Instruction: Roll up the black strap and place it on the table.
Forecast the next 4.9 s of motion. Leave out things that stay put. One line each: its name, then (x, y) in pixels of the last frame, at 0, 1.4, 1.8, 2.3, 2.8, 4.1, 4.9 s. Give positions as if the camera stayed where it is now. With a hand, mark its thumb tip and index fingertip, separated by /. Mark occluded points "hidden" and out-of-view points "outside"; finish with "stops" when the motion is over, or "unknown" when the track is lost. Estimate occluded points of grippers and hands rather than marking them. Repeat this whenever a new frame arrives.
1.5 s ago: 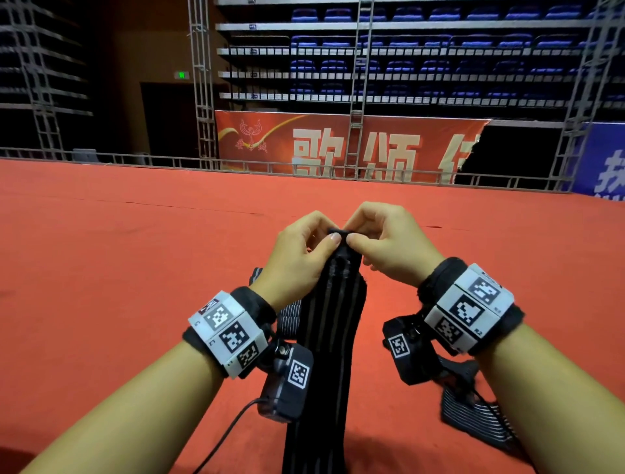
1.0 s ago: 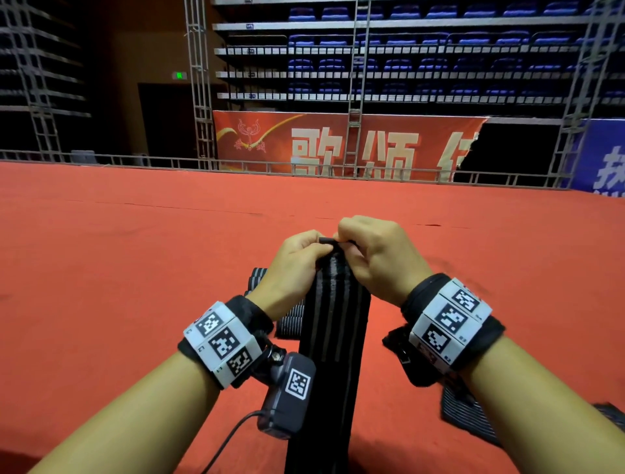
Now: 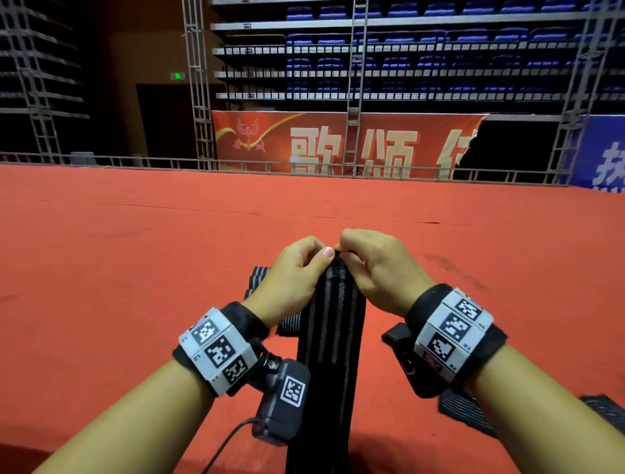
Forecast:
black strap with wide grey stripes: (330, 347) (324, 358) (328, 351) (327, 351) (320, 355) (328, 351) (329, 353)
left hand: (332, 247)/(330, 265) (334, 260)/(331, 264) (332, 256)/(328, 257) (332, 261)/(331, 255) (328, 263)/(323, 258) (324, 259)/(325, 257) (329, 265)/(328, 266)
right hand: (344, 253)/(350, 258) (335, 257)/(336, 266) (336, 258)/(336, 252) (335, 272)/(330, 255) (328, 278)/(328, 257) (336, 270)/(342, 252) (336, 264)/(338, 269)

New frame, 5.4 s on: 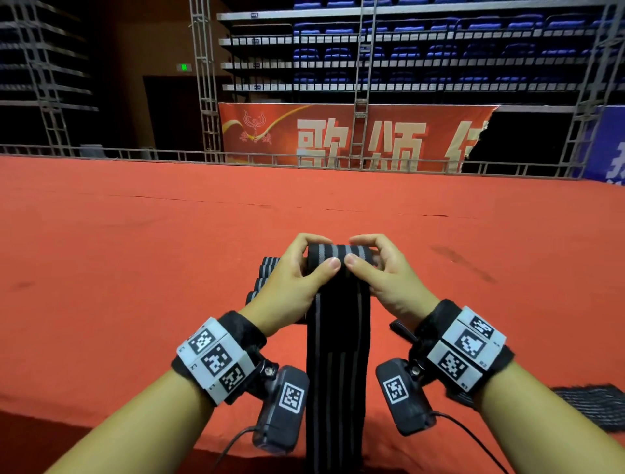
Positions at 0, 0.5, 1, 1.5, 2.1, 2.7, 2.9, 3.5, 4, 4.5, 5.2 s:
black strap with wide grey stripes: (338, 337) (337, 329) (343, 326) (349, 321) (353, 315) (356, 309) (349, 299) (353, 291) (358, 297) (345, 298) (299, 331)
left hand: (338, 257)/(333, 245) (337, 263)/(335, 242) (341, 253)/(343, 248) (343, 259)/(338, 238) (338, 256)/(336, 246) (344, 264)/(336, 250) (341, 263)/(331, 238) (346, 265)/(341, 236) (347, 272)/(345, 255) (341, 290)/(327, 267) (293, 328)/(282, 323)
right hand: (343, 255)/(345, 244) (343, 252)/(349, 246) (350, 249)/(351, 253) (355, 251)/(355, 242) (351, 257)/(354, 247) (357, 257)/(362, 244) (355, 250)/(332, 260) (355, 259)/(357, 243) (356, 268)/(359, 261) (349, 277)/(353, 268) (302, 332)/(311, 327)

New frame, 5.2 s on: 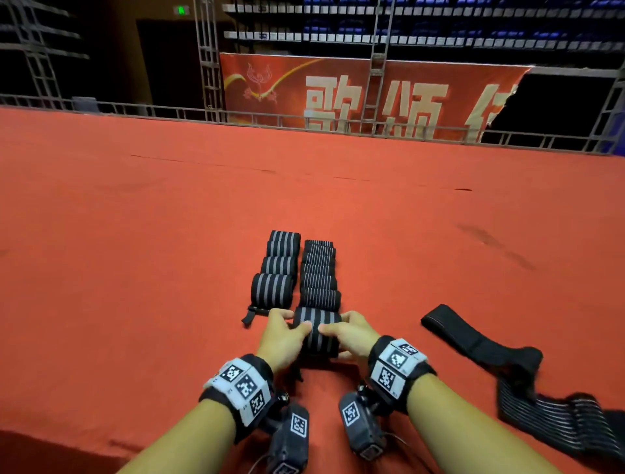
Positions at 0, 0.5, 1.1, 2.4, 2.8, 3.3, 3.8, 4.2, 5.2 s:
black strap with wide grey stripes: (317, 329) (262, 310) (259, 317) stops
black strap with thin stripes: (483, 347) (483, 347) (483, 347) (599, 287) (513, 307) (508, 303) (505, 325) (462, 336) outside
left hand: (308, 322)/(295, 315) (252, 301)/(245, 303) (346, 291)/(337, 281) (528, 177)/(528, 194) (398, 37)/(413, 61) (342, 206)/(335, 178) (446, 252)/(450, 263) (396, 281)/(389, 288) (525, 254)/(531, 279)
right hand: (319, 328)/(330, 323) (262, 306)/(285, 299) (350, 305)/(366, 308) (519, 304)/(516, 279) (471, 288)/(483, 285) (469, 236)/(491, 226) (490, 303)/(500, 297) (516, 260)/(543, 258) (594, 277)/(605, 287)

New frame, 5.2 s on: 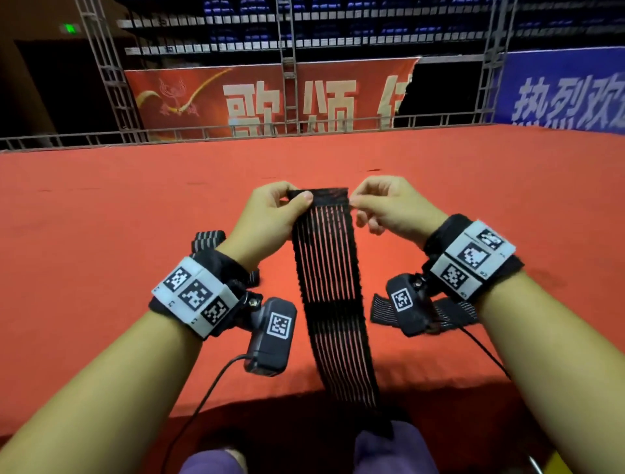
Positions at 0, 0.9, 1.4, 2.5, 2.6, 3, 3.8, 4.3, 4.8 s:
black strap with thin stripes: (332, 305) (309, 322) (287, 300) (187, 279) (195, 283) (206, 311) (219, 276) (218, 278) (217, 283)
black strap with thin stripes: (439, 314) (370, 260) (304, 218) (240, 238) (253, 217) (271, 161) (251, 248) (263, 250) (276, 260)
left hand: (307, 196)/(307, 208) (298, 240)/(294, 254) (272, 187)/(279, 193) (178, 173)/(173, 181) (176, 193)/(177, 200) (168, 242)/(171, 245) (224, 200)/(223, 217) (220, 202)/(213, 220) (232, 204)/(226, 219)
right hand: (350, 202)/(353, 206) (350, 239)/(359, 236) (281, 144)/(288, 146) (285, 242)/(284, 221) (296, 207)/(293, 193) (315, 163)/(292, 141) (251, 227)/(262, 208) (244, 217)/(266, 209) (254, 204)/(272, 219)

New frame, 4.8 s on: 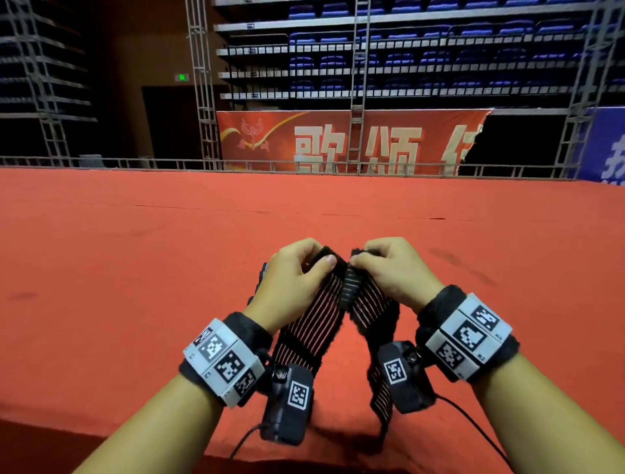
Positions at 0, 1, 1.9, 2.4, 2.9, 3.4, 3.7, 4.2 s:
black strap with thin stripes: (308, 332) (351, 353) (355, 340) (337, 341) (332, 343) (333, 349) (333, 347) (334, 336)
black strap with thin stripes: (376, 323) (368, 310) (363, 312) (351, 314) (346, 321) (346, 327) (344, 329) (347, 320)
left hand: (332, 255)/(323, 268) (329, 226)/(343, 234) (343, 195)/(346, 208) (331, 216)/(337, 210) (335, 234)/(337, 222) (331, 241)/(335, 237) (334, 242)/(338, 241) (328, 237)/(328, 230)
right hand: (349, 256)/(368, 274) (370, 223)/(368, 236) (362, 205)/(354, 209) (365, 217)/(365, 208) (354, 233)/(351, 234) (344, 231)/(352, 244) (351, 247)/(360, 248) (341, 237)/(345, 245)

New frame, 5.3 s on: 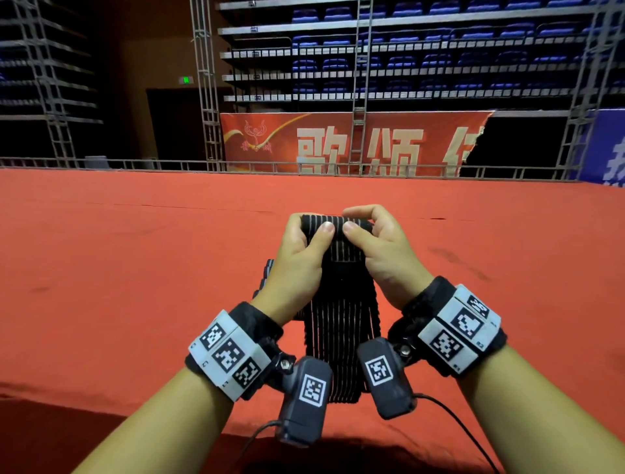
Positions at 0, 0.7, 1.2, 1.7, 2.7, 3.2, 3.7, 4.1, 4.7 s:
black strap with thin stripes: (337, 303) (334, 295) (336, 305) (335, 301) (344, 298) (338, 292) (342, 288) (341, 293) (332, 294)
left hand: (327, 224)/(327, 225) (334, 233)/(336, 226) (331, 234)/(329, 230) (337, 231)/(340, 231) (333, 239)/(333, 238) (339, 240)/(338, 234) (338, 242)/(336, 238) (336, 241)/(338, 242) (326, 251)/(329, 252)
right hand: (344, 225)/(341, 215) (345, 230)/(343, 227) (348, 228)/(346, 236) (350, 224)/(348, 240) (346, 250)/(343, 235) (346, 237)/(347, 238) (350, 238)/(351, 235) (346, 240)/(344, 246) (339, 252)/(337, 255)

